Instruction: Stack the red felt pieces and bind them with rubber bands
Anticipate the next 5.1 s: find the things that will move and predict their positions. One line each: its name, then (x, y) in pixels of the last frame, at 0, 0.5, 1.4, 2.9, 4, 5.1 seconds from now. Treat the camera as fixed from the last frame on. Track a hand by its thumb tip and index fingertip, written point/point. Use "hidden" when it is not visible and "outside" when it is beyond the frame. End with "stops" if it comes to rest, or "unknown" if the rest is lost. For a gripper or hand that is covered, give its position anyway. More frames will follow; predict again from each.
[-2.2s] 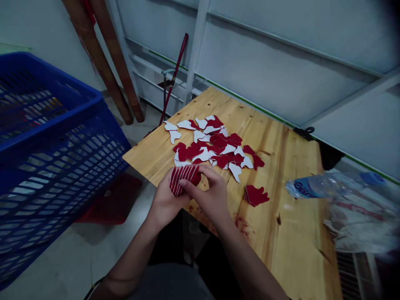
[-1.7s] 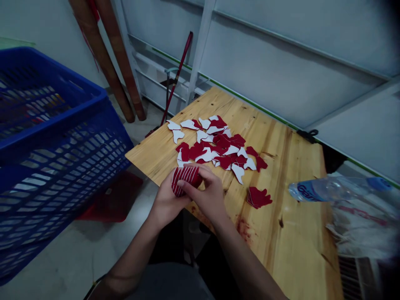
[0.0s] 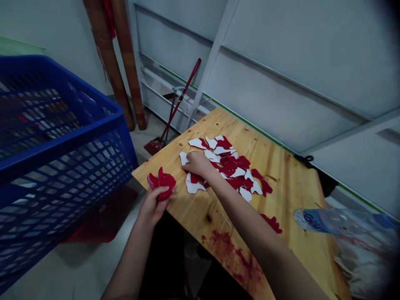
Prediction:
thick stack of red felt pieces: (161, 185) (182, 198) (264, 248) (278, 263) (266, 253) (227, 214)
white-backed red felt piece: (184, 157) (187, 195) hidden hidden hidden hidden
left hand: (170, 188)/(168, 182) (187, 211)/(186, 193) (283, 262)/(256, 221) (282, 287)/(272, 245) (265, 276)/(267, 246) (242, 220)/(229, 201)
right hand: (185, 164)/(188, 161) (199, 196)/(191, 196) (249, 266)/(262, 235) (272, 260)/(269, 239) (264, 253)/(255, 245) (255, 185)/(253, 187)

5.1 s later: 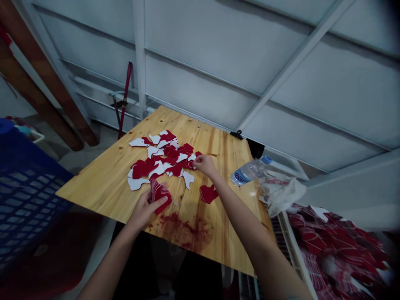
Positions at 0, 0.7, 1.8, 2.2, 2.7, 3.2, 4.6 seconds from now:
thick stack of red felt pieces: (160, 195) (193, 227) (194, 221) (187, 223) (187, 217) (190, 212) (166, 220)
rubber band: (192, 164) (209, 206) (193, 221) (201, 211) (194, 215) (188, 214) (163, 221)
left hand: (168, 195)/(165, 184) (198, 238)/(198, 221) (199, 235)/(191, 195) (194, 234)/(189, 209) (194, 227)/(189, 205) (192, 217)/(186, 200) (164, 211)/(169, 212)
right hand: (193, 164)/(193, 166) (213, 189)/(221, 197) (203, 231)/(197, 215) (219, 204)/(209, 211) (199, 238)/(189, 208) (187, 227)/(189, 206) (203, 218)/(194, 213)

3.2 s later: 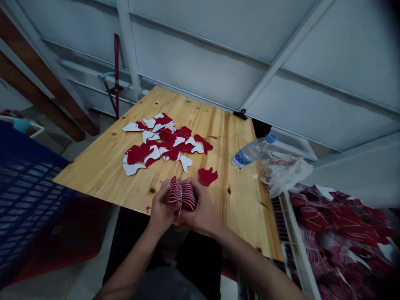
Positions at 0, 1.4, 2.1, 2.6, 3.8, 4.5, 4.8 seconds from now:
thick stack of red felt pieces: (182, 194) (159, 203) (179, 196) (226, 219) (218, 185) (295, 251) outside
rubber band: (181, 196) (156, 203) (184, 191) (227, 217) (217, 185) (296, 250) hidden
left hand: (183, 199)/(179, 183) (157, 194)/(162, 194) (178, 193)/(175, 186) (224, 218)/(220, 209) (214, 181)/(208, 175) (288, 230)/(276, 222) (295, 245)/(280, 233)
right hand: (179, 209)/(181, 188) (194, 200)/(184, 195) (182, 205)/(185, 182) (231, 233)/(247, 218) (230, 193)/(219, 192) (310, 266)/(292, 254) outside

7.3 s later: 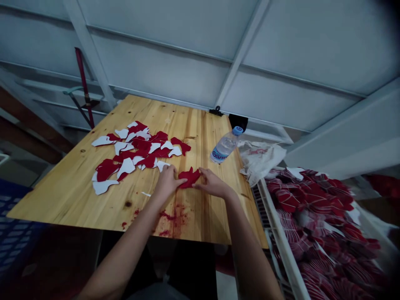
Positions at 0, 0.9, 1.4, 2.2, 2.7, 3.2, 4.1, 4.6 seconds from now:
small stack of red felt pieces: (189, 178) (190, 180) (177, 193) (115, 200) (47, 204) (50, 201) (55, 196) (44, 201)
red felt piece: hidden hidden hidden hidden hidden (97, 167) (100, 173) (99, 178)
left hand: (187, 178)/(180, 174) (188, 188)/(189, 167) (177, 196)/(184, 180) (126, 206)/(129, 197) (60, 198)/(68, 200) unknown
right hand: (194, 185)/(195, 173) (190, 190)/(189, 177) (185, 201)/(180, 183) (119, 201)/(108, 202) (109, 174)/(108, 168) (112, 183)/(101, 177) (99, 167)/(111, 163) (95, 177)/(97, 169)

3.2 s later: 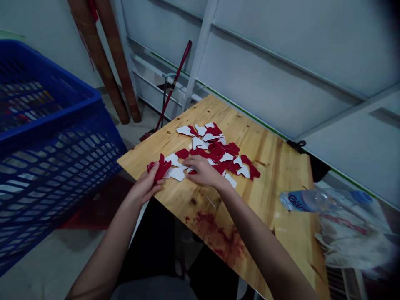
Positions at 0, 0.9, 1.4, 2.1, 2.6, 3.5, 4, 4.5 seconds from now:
small stack of red felt pieces: (154, 170) (156, 167) (147, 166) (158, 177) (120, 170) (159, 175) (145, 176) (155, 176)
red felt piece: (182, 154) (175, 158) (174, 162) (157, 167) hidden hidden hidden hidden
white-backed red felt piece: (177, 173) (177, 173) (177, 173) (177, 173) (163, 183) (162, 170) hidden hidden
white-backed red felt piece: hidden (182, 172) (182, 172) (182, 172) (182, 172) (182, 172) (188, 178) (186, 188)
right hand: (187, 175)/(181, 165) (179, 153)/(186, 153) (174, 161)/(175, 154) (161, 168)/(156, 165) (161, 189)/(163, 184) (168, 169)/(169, 162) (188, 183)/(183, 179) (220, 174)/(215, 163)

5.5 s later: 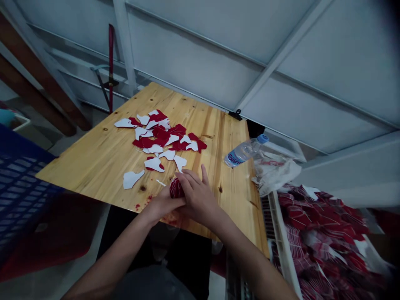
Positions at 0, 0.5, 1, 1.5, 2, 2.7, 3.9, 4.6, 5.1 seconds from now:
small stack of red felt pieces: (177, 188) (193, 201) (193, 205) (192, 209) (197, 211) (191, 207) (152, 185) (108, 170) (98, 171)
red felt piece: hidden hidden hidden hidden hidden hidden (110, 141) (133, 141) (136, 141)
left hand: (189, 197)/(187, 186) (196, 211)/(198, 201) (198, 214)/(199, 204) (207, 233)/(205, 204) (204, 231)/(202, 205) (195, 221)/(193, 204) (158, 203)/(140, 164) (116, 171)/(110, 168) (107, 171)/(99, 169)
right hand: (178, 205)/(172, 177) (183, 213)/(184, 186) (183, 219)/(188, 185) (187, 227)/(189, 195) (195, 198)/(191, 183) (190, 194)/(187, 183) (144, 171)/(146, 173) (141, 148)/(141, 146) (141, 147)/(140, 144)

